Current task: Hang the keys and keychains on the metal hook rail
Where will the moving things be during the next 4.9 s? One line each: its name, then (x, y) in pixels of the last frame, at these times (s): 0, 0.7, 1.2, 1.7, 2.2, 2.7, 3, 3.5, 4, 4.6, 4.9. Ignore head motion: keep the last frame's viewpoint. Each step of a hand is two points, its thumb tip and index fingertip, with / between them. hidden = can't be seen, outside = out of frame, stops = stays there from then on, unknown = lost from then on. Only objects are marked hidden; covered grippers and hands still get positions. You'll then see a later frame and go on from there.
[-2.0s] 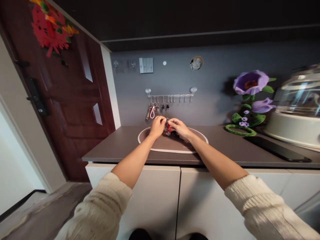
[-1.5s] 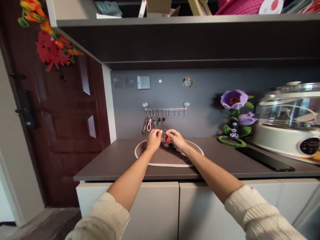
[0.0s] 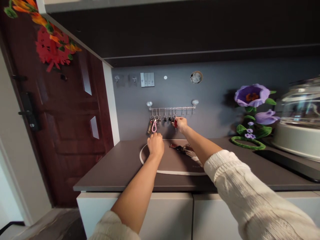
small silver key on ring: hidden (161, 149) (161, 149) (162, 149) (161, 145) (161, 138) (161, 137) (163, 137) (165, 137) (174, 134) (180, 125)
left hand: (161, 136)/(160, 138) (153, 135)/(153, 136) (162, 147)/(159, 146) (160, 150)/(158, 153) (157, 144)/(157, 145) (157, 137)/(158, 138) (158, 136)/(158, 137) (159, 137)/(159, 137) (161, 140)/(161, 139) (166, 145)/(165, 146) (167, 146)/(167, 148)
right hand: (175, 117)/(175, 118) (177, 125)/(176, 125) (167, 146)/(166, 145) (167, 148)/(165, 148) (166, 146)/(164, 145) (163, 143)/(161, 144) (165, 140)/(163, 139) (166, 138)/(165, 137) (168, 133)/(166, 134) (175, 131)/(173, 130) (179, 121)/(179, 123)

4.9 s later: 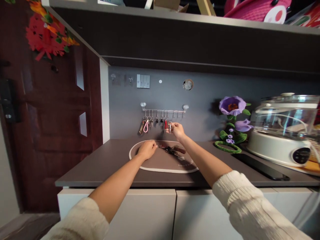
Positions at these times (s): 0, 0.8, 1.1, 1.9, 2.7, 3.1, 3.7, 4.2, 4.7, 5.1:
small silver key on ring: (170, 127) (169, 120) (169, 122) hidden (168, 123) stops
black keys with brown leather strap: (174, 151) (174, 151) (174, 151) (174, 151) (172, 152) (171, 151) (171, 148) (172, 146) (172, 141) (170, 139)
left hand: (156, 146)/(156, 148) (156, 147)/(156, 149) (156, 147)/(156, 149) (156, 147)/(156, 149) (156, 146)/(157, 147) (157, 148)/(158, 150) (159, 148)/(159, 149) (168, 141)/(166, 144) (166, 138)/(167, 139) (163, 132)/(164, 133)
right hand: (170, 123)/(170, 124) (170, 115)/(170, 116) (168, 117)/(167, 118) unknown

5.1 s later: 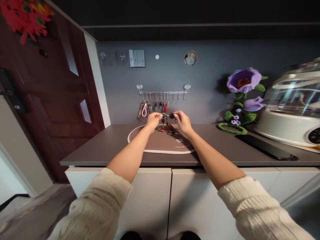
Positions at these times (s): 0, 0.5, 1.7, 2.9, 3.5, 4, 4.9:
black keys with brown leather strap: (168, 121) (165, 122) (174, 120) (174, 110) stops
left hand: (162, 115)/(163, 116) (163, 111)/(163, 112) (165, 113)/(165, 117) (165, 120)/(164, 123) (165, 120)/(165, 123) (167, 122)/(167, 123) (171, 129)/(171, 131)
right hand: (175, 114)/(173, 115) (171, 117)/(168, 116) (176, 109)/(176, 111) (176, 103)/(176, 103) (177, 104)/(177, 104) (176, 114)/(175, 116) (178, 128)/(176, 128)

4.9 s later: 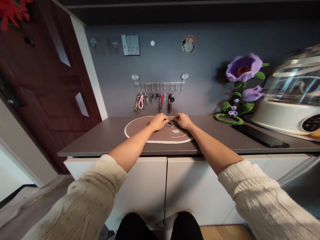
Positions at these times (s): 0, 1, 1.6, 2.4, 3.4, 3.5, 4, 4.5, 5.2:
bunch of metal keys: (170, 124) (168, 117) (169, 115) (170, 111) (180, 94) (178, 96) (178, 98) stops
left hand: (168, 120)/(168, 122) (168, 110)/(168, 112) (167, 109)/(167, 110) (168, 111)/(169, 114) (169, 115)/(168, 120) (169, 115)/(168, 120) (168, 116)/(167, 120) (167, 115)/(167, 120) (155, 115)/(156, 115)
right hand: (175, 119)/(173, 119) (171, 112)/(171, 114) (171, 111)/(171, 112) (174, 108)/(175, 110) (182, 88)/(182, 89) (181, 89)/(181, 89) (180, 93)/(180, 93) (180, 93)/(180, 94) (171, 113)/(170, 112)

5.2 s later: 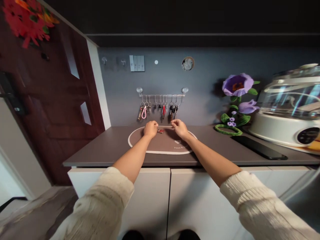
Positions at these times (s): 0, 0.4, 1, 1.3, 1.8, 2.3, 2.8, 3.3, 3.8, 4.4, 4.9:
key with small red fob: (161, 131) (161, 131) (161, 131) (162, 130) (164, 128) (164, 127) (168, 127) (177, 121) (187, 108) (184, 108) (184, 110)
left hand: (156, 125)/(158, 125) (156, 129)/(160, 129) (157, 129)/(158, 130) (158, 127)/(159, 128) (161, 123)/(164, 123) (162, 121)/(165, 121) (162, 121)/(165, 121) (167, 129)/(166, 132) (168, 133)/(167, 136) stops
right hand: (172, 124)/(171, 123) (170, 131)/(169, 130) (170, 130)/(169, 131) (170, 130)/(168, 130) (167, 126)/(166, 126) (166, 124)/(166, 124) (168, 122)/(169, 123) (178, 116)/(178, 119) (186, 105)/(187, 104) (184, 104)/(184, 104) (184, 106)/(184, 107)

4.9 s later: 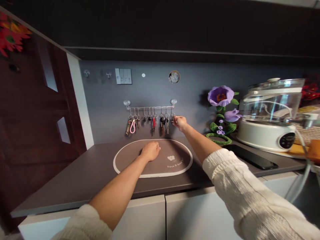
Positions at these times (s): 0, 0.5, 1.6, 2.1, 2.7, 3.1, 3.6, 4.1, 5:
black keys with brown leather strap: (162, 124) (162, 124) (162, 124) (162, 124) (162, 121) (167, 117) (168, 127) (167, 147) (167, 147)
bunch of metal keys: (167, 123) (167, 123) (167, 123) (167, 123) (166, 119) (171, 112) (165, 120) (161, 145) (161, 145)
key with small red fob: (174, 121) (173, 119) (173, 119) (173, 119) (170, 117) (175, 111) (163, 117) (154, 144) (154, 144)
keys with pink loop and brown charm: (132, 125) (132, 125) (132, 125) (132, 123) (141, 123) (136, 121) (142, 124) (144, 153) (145, 155)
left hand: (160, 147)/(158, 150) (159, 143)/(155, 132) (141, 158)/(128, 133) (138, 126)/(127, 118) (145, 116)/(138, 119) (141, 113)/(136, 115) (148, 127)/(144, 120) (147, 158)/(149, 144) (147, 148)/(145, 138)
right hand: (174, 117)/(174, 118) (174, 128)/(175, 125) (166, 149)/(174, 127) (169, 121)/(178, 115) (159, 118)/(172, 114) (165, 111)/(175, 107) (160, 126)/(161, 117) (149, 123)/(157, 119) (150, 125)/(152, 124)

